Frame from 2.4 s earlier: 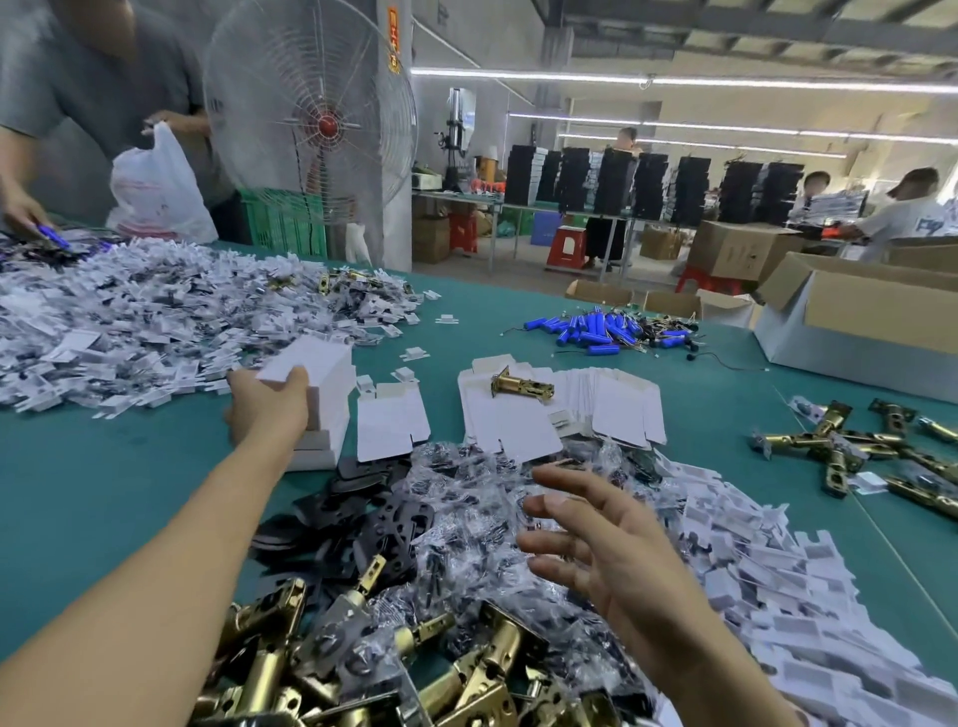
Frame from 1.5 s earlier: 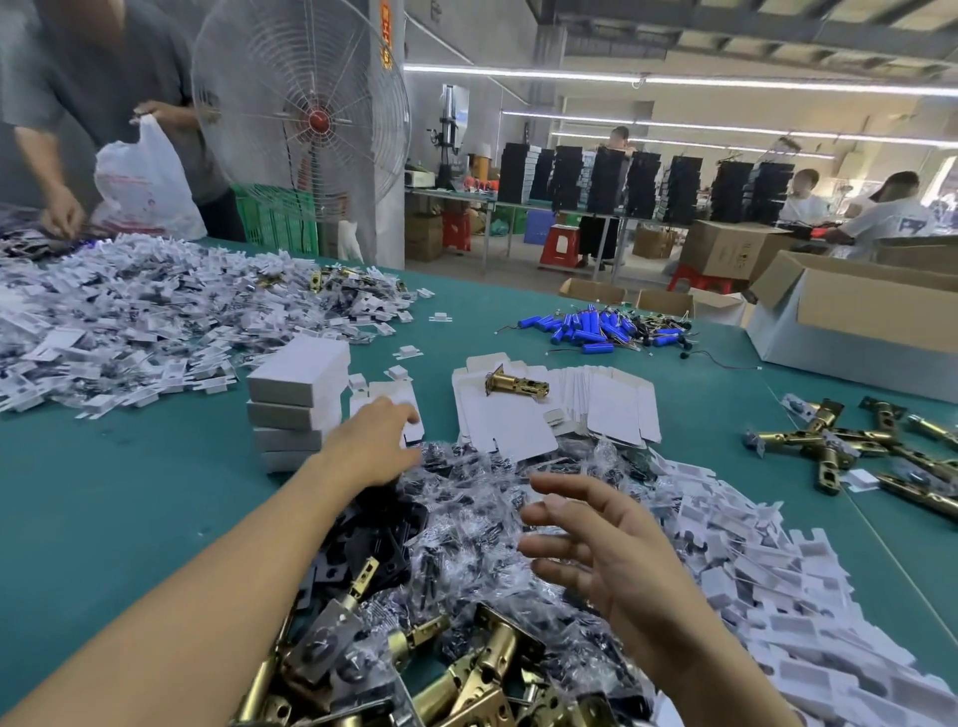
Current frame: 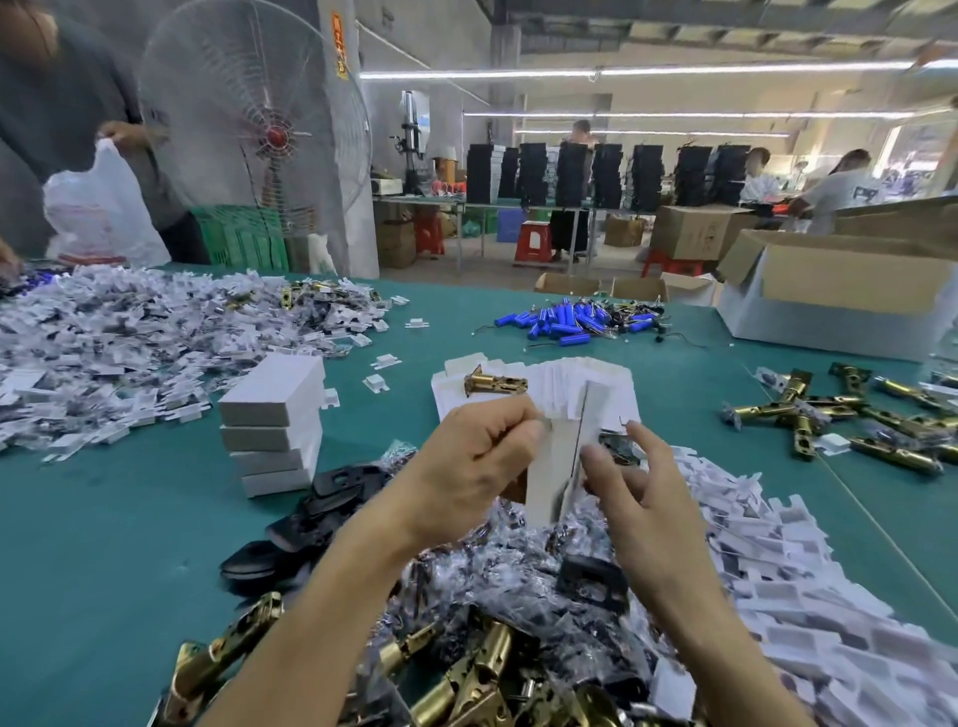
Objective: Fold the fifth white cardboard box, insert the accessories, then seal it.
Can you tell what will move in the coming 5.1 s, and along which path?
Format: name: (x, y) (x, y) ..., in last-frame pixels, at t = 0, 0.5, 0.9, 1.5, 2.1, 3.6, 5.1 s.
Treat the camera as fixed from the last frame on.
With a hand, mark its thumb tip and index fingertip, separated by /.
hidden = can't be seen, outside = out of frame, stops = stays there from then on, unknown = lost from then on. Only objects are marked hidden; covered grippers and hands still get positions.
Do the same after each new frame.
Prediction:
white cardboard box: (563, 453) (566, 469) (589, 450) (522, 471) (517, 435) (533, 459) (494, 481)
left hand: (544, 422)/(528, 463) (563, 443)/(542, 483) (578, 455)/(561, 473) (566, 457)/(535, 389) (578, 462)/(527, 364) (546, 513)/(549, 384) (564, 502)/(545, 385)
right hand: (588, 446)/(621, 406) (598, 450)/(589, 398) (604, 479)/(607, 399) (523, 517)/(548, 408) (529, 467)/(553, 382) (570, 453)/(582, 438) (555, 462)/(558, 411)

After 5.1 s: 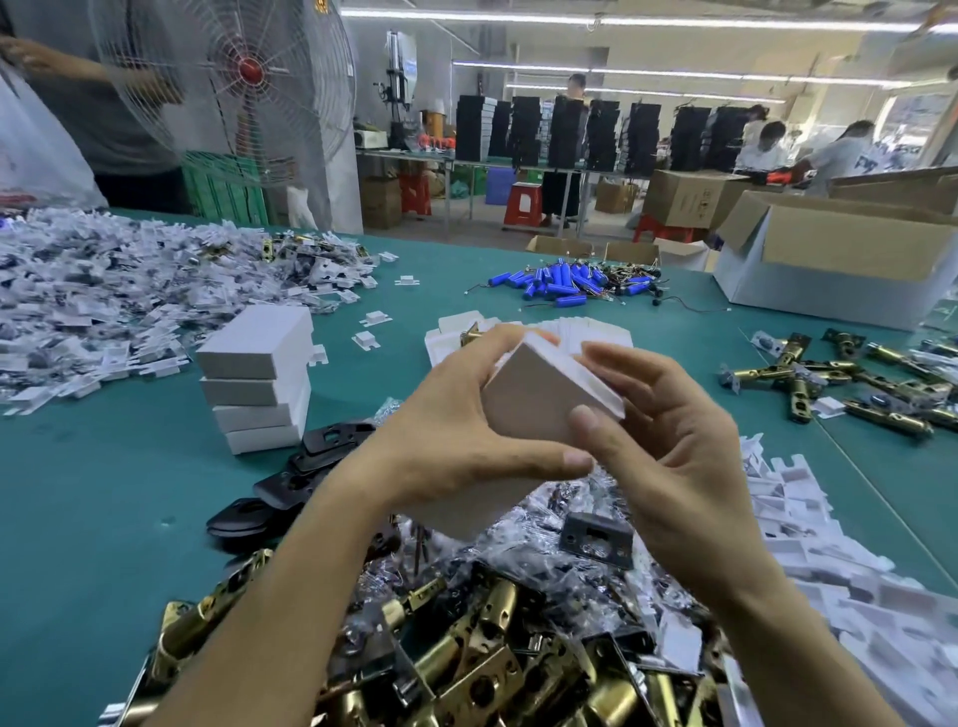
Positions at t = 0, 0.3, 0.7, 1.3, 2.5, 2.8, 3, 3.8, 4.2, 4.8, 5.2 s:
white cardboard box: (521, 427) (519, 452) (567, 393) (460, 345) (545, 380) (584, 396) (605, 397) (445, 317) (446, 299) (534, 346) (516, 327)
brass door latch: hidden hidden hidden hidden (679, 337) (689, 377) hidden hidden hidden hidden (482, 356)
small white plastic part: hidden hidden hidden hidden hidden hidden hidden hidden hidden (674, 425) (629, 363)
left hand: (585, 454)/(562, 332) (595, 456)/(554, 364) (603, 455)/(538, 368) (513, 295)/(460, 284) (565, 469)/(535, 354) (616, 490)/(583, 363) (635, 500)/(598, 366) (520, 350)/(498, 262) (463, 320)/(471, 295) (555, 371)/(550, 346) (560, 393)/(551, 338)
right hand: (575, 413)/(581, 357) (585, 416)/(567, 365) (574, 429)/(586, 359) (478, 471)/(488, 426) (700, 339)/(715, 332) (684, 351)/(662, 355) (666, 359)/(616, 380) (703, 504)/(695, 472) (688, 474)/(680, 421) (687, 447)/(654, 423) (640, 364)/(618, 344)

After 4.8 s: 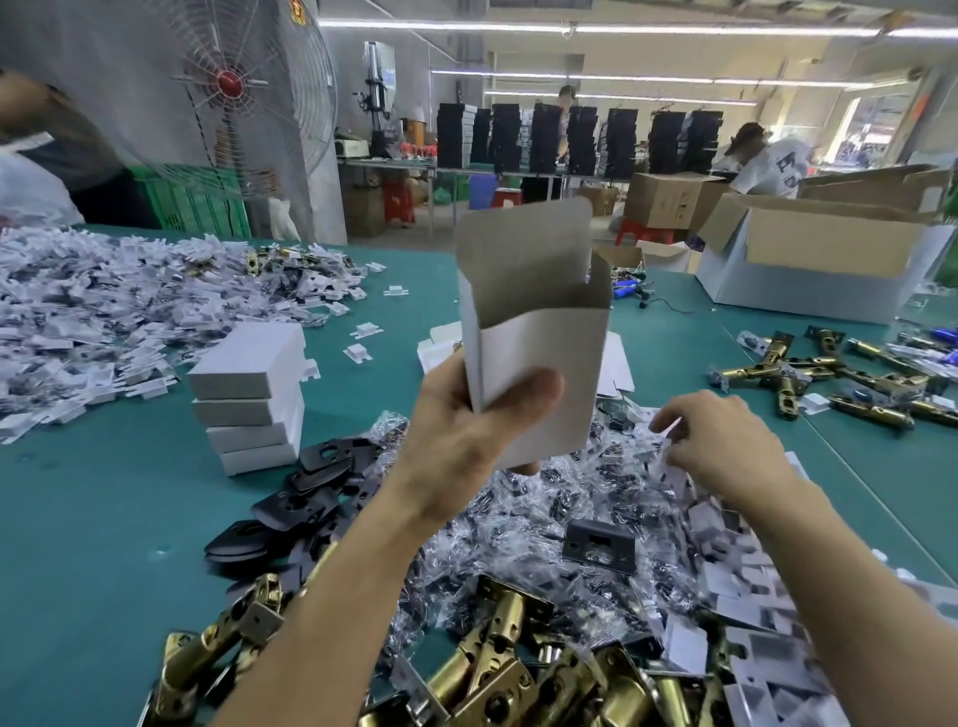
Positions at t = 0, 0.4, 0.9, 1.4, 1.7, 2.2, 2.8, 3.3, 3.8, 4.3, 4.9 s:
white cardboard box: (534, 360) (518, 342) (511, 333) (515, 348) (531, 361) (408, 309) (392, 293) (396, 295) (409, 296) (436, 311) (491, 365)
small white plastic part: (669, 429) (625, 370) (574, 241) hidden hidden hidden hidden hidden hidden hidden hidden
black strike plate: hidden hidden hidden hidden hidden hidden hidden hidden hidden (542, 448) (627, 397)
left hand: (558, 385)/(550, 359) (563, 405)/(552, 352) (525, 391)/(511, 391) (513, 404)/(500, 414) (545, 403)/(522, 358) (428, 315)/(411, 305) (412, 304)/(394, 283) (417, 302)/(398, 280) (429, 308)/(410, 285) (455, 325)/(434, 301) (497, 398)/(482, 355)
right hand: (683, 450)/(649, 427) (636, 371)/(613, 352) (577, 242)/(588, 237) (540, 306)/(553, 304) (571, 310)/(628, 242) (462, 414)/(453, 427) (373, 516)/(389, 496) (352, 528)/(371, 505) (365, 563)/(353, 502) (526, 467)/(550, 462) (630, 390)/(623, 370)

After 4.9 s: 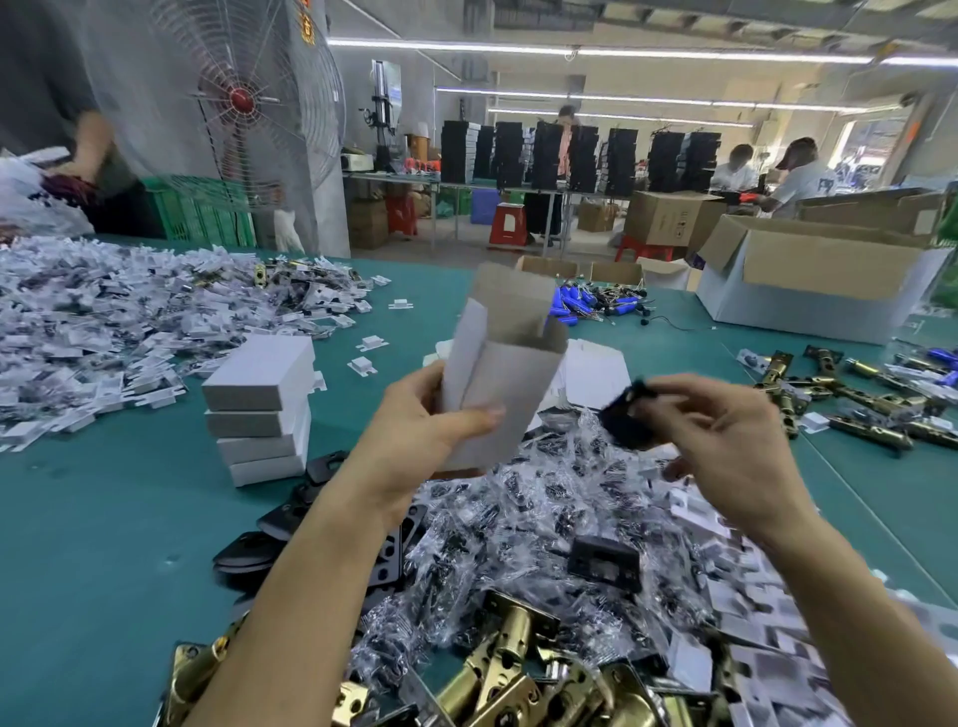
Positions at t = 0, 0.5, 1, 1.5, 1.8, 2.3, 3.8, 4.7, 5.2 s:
white cardboard box: (501, 382) (544, 427) (541, 425) (529, 397) (531, 395) (509, 392) (525, 426) (538, 446) (566, 493)
black strike plate: (633, 415) (563, 356) (555, 359) (531, 350) (533, 347) hidden hidden hidden hidden
left hand: (507, 415)/(493, 372) (527, 459)/(545, 419) (530, 460)/(548, 413) (534, 450)/(542, 393) (537, 439)/(546, 388) (523, 418)/(519, 382) (538, 449)/(542, 417) (543, 453)/(560, 421) (557, 474)/(553, 409)
right hand: (636, 409)/(630, 389) (570, 340)/(563, 329) (548, 347)/(540, 344) (551, 336)/(544, 327) (550, 323)/(541, 318) (570, 302)/(551, 300) (538, 360)/(553, 318) (576, 422)/(569, 381) (595, 466)/(578, 437)

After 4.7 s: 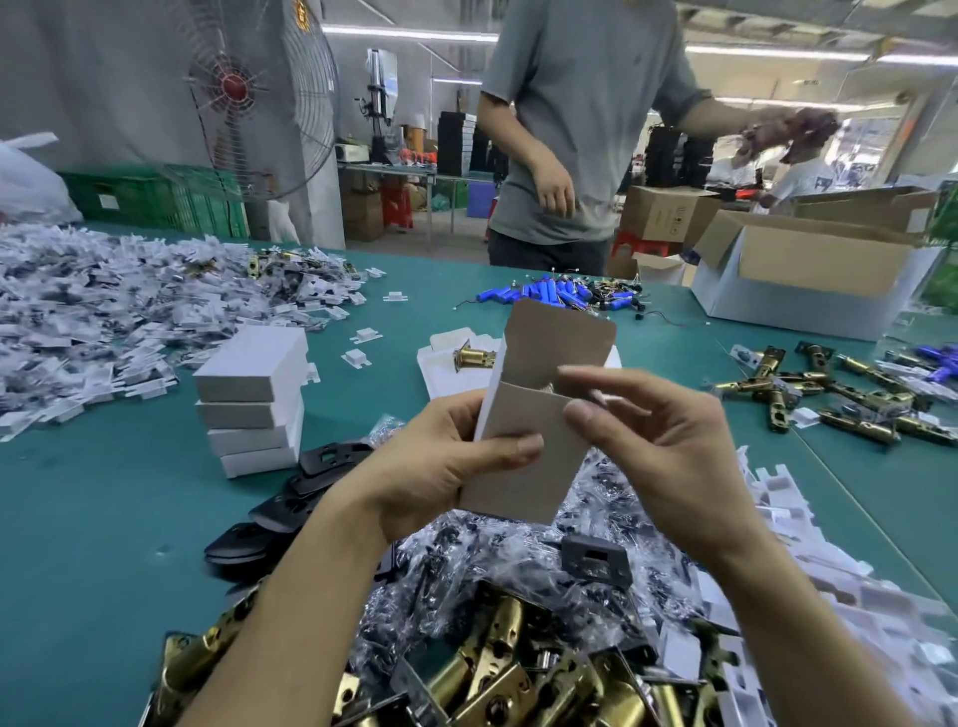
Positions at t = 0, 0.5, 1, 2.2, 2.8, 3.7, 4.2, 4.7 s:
white cardboard box: (531, 438) (566, 484) (573, 502) (567, 504) (570, 504) (568, 508) stops
left hand: (536, 446)/(553, 413) (549, 466)/(547, 401) (539, 478)/(537, 452) (535, 442)/(539, 433) (537, 440)/(533, 435) (548, 476)/(550, 432) (541, 471)/(551, 432) (547, 478)/(557, 454)
right hand: (569, 415)/(562, 373) (588, 458)/(571, 430) (609, 430)/(603, 412) (563, 447)/(582, 448) (587, 446)/(582, 434) (593, 475)/(587, 450) (581, 460)/(556, 434) (578, 477)/(566, 447)

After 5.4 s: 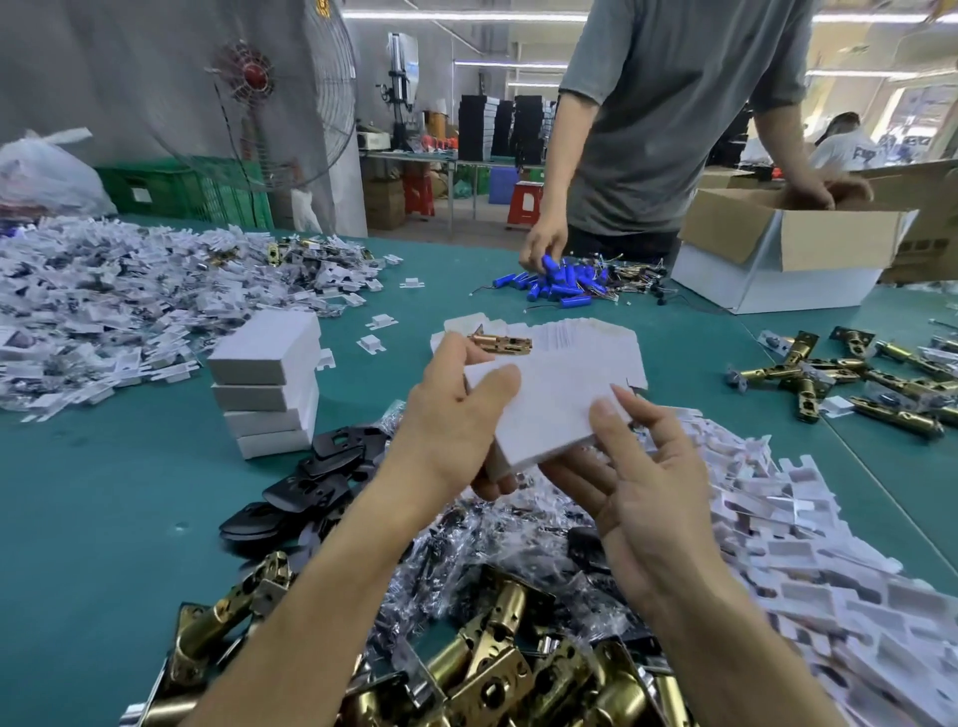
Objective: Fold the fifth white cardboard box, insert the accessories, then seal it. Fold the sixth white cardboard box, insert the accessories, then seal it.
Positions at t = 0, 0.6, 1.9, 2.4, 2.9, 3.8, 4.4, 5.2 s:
white cardboard box: (545, 405) (425, 343) (352, 393) stops
white cardboard box: hidden (506, 383) (506, 383) (506, 383) (509, 372) (602, 414) (581, 447) (612, 405)
left hand: (507, 364)/(489, 377) (405, 354)/(384, 350) (368, 421)/(368, 404) (427, 383)/(431, 378) (539, 396)/(515, 392) (615, 406)/(568, 349) (616, 486)/(568, 335) (612, 486)/(563, 288)
right hand: (597, 405)/(607, 393) (571, 419)/(577, 387) (578, 444)/(563, 438) (566, 483)/(562, 487) (572, 483)/(565, 484) (622, 433)/(597, 435) (603, 406)/(618, 335) (593, 417)/(605, 361)

